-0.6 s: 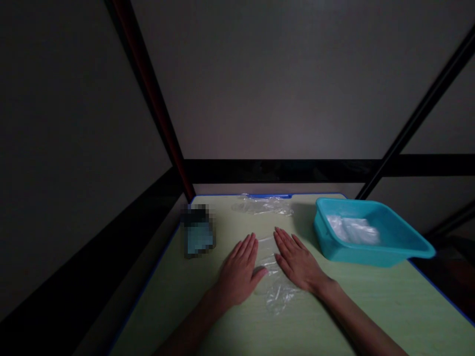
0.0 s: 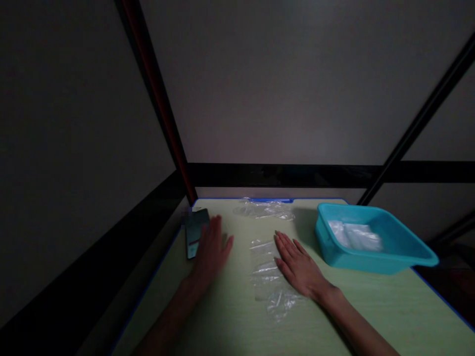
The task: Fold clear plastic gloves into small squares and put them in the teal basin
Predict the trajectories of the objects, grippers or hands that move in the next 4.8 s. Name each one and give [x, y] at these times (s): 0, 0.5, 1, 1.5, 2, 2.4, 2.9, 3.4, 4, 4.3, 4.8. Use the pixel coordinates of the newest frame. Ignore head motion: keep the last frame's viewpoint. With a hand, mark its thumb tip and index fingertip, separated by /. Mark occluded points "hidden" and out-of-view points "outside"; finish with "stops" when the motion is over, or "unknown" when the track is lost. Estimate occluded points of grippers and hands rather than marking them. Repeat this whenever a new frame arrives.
left hand: [230, 237]/[222, 220] [276, 274]/[269, 246] [251, 263]/[256, 243] [254, 264]/[256, 246] [254, 264]/[257, 249] [251, 263]/[255, 249] [250, 259]/[253, 247] stops
right hand: [277, 261]/[275, 238] [281, 263]/[278, 240] [310, 285]/[295, 272] [320, 301]/[305, 294] [320, 300]/[308, 297] [321, 304]/[306, 295] [299, 271]/[287, 255] [286, 263]/[284, 237] [321, 303]/[310, 299] [315, 302]/[303, 298] [321, 302]/[307, 294]

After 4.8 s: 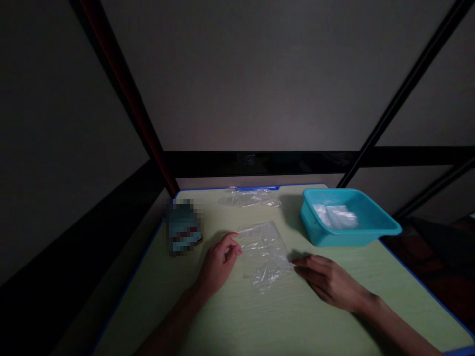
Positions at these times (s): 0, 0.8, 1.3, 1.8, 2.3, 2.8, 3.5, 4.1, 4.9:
clear plastic glove: [263, 257] [262, 255] [260, 245] [256, 233] [255, 235] [255, 235] [260, 237] [253, 235] [261, 250]
left hand: [238, 247]/[241, 238] [239, 246]/[241, 238] [238, 246]/[240, 239] [235, 244]/[234, 234] [234, 241]/[232, 233] [234, 239]/[231, 233] [268, 246]/[266, 225] [251, 249]/[246, 226] [242, 249]/[253, 239]
right hand: [305, 278]/[292, 273] [299, 270]/[289, 267] [287, 247]/[281, 247] [275, 225]/[275, 226] [277, 226]/[275, 218] [277, 229]/[274, 222] [264, 237]/[261, 218] [263, 236]/[262, 218] [284, 265]/[276, 259]

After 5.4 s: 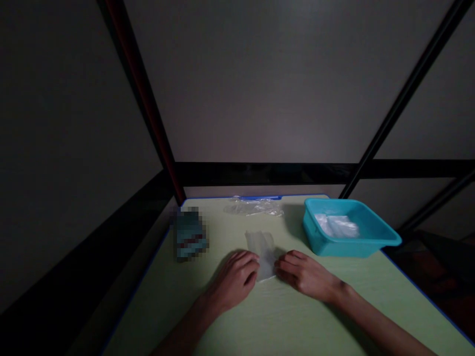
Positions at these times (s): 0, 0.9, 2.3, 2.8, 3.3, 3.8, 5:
clear plastic glove: [263, 255] [259, 242] stops
left hand: [255, 273]/[261, 275] [251, 248]/[252, 255] [264, 261]/[261, 238] [262, 264]/[259, 239] [263, 267]/[262, 239] [266, 268]/[261, 239] [262, 276]/[265, 243]
right hand: [280, 273]/[276, 275] [269, 243]/[270, 241] [261, 252]/[252, 235] unknown

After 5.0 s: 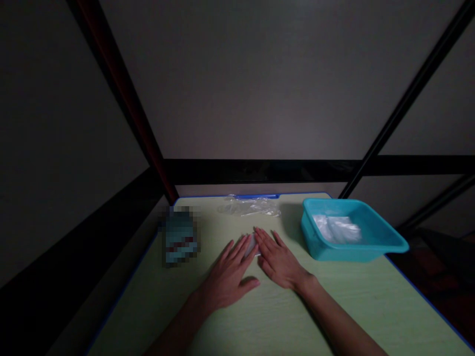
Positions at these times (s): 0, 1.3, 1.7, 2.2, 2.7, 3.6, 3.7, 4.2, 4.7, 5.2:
clear plastic glove: [252, 246] [252, 246] [258, 253] [259, 258] [260, 248] [248, 249] [250, 250] [258, 262] [263, 258] [262, 253]
left hand: [256, 282]/[260, 247] [247, 262]/[253, 244] [252, 249]/[248, 257] [250, 244]/[248, 253] [256, 251]/[250, 241] [243, 241]/[251, 232] [245, 241]/[254, 232] [255, 247]/[262, 243] [259, 259]/[260, 253] [258, 255]/[258, 249]
right hand: [261, 259]/[253, 236] [263, 251]/[257, 252] [264, 247]/[266, 246] [263, 243]/[268, 246] [264, 242]/[270, 238] [266, 260]/[257, 249] [271, 248]/[268, 233] [260, 243]/[262, 240] [267, 236]/[269, 237] [263, 239]/[266, 236]

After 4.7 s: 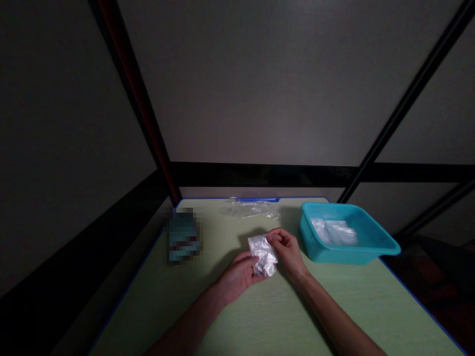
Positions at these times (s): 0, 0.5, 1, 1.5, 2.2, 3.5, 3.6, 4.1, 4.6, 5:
clear plastic glove: [263, 255] [262, 251] [288, 254] [348, 224] [336, 226] [324, 231] [328, 230] stops
clear plastic glove: [250, 209] [250, 209] [250, 209] [250, 209] [250, 209] [250, 209] [250, 209] [250, 209] [246, 209] [239, 208]
left hand: [259, 260]/[259, 254] [258, 255]/[258, 249] [277, 257]/[277, 254] [285, 250]/[290, 248] [273, 245]/[279, 247] [273, 246]/[278, 249] [274, 246]/[278, 250] [262, 246]/[266, 247] [243, 241]/[248, 237] [242, 238]/[246, 234]
right hand: [267, 237]/[268, 238] [263, 240]/[266, 237] [288, 241]/[293, 236] [344, 213]/[344, 206] [328, 234]/[317, 227] [332, 241]/[313, 231] [332, 232]/[315, 224] [292, 211]/[280, 208] [260, 209]/[263, 204] [262, 214]/[259, 208]

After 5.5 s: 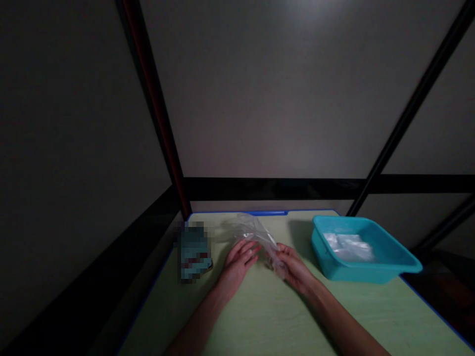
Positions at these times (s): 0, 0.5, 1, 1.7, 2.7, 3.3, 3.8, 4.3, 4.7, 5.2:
clear plastic glove: [258, 240] [259, 254] [264, 272] [262, 257] [259, 249] [262, 254] [272, 263] [258, 288] [259, 303] [267, 287]
left hand: [251, 250]/[249, 241] [255, 251]/[255, 249] [254, 255]/[254, 250] [241, 247]/[229, 235] [279, 291]/[280, 259] [259, 316]/[267, 271] [250, 281]/[258, 274] [243, 257]/[240, 262] [233, 256]/[235, 246] [249, 281]/[244, 259]
right hand: [271, 255]/[277, 257] [265, 277]/[269, 242] [276, 262]/[290, 264] [290, 264]/[288, 243] [292, 260]/[279, 251] [304, 284]/[298, 289] [302, 256]/[304, 260] [288, 244]/[291, 247] [286, 248]/[278, 243] [267, 266]/[268, 244]

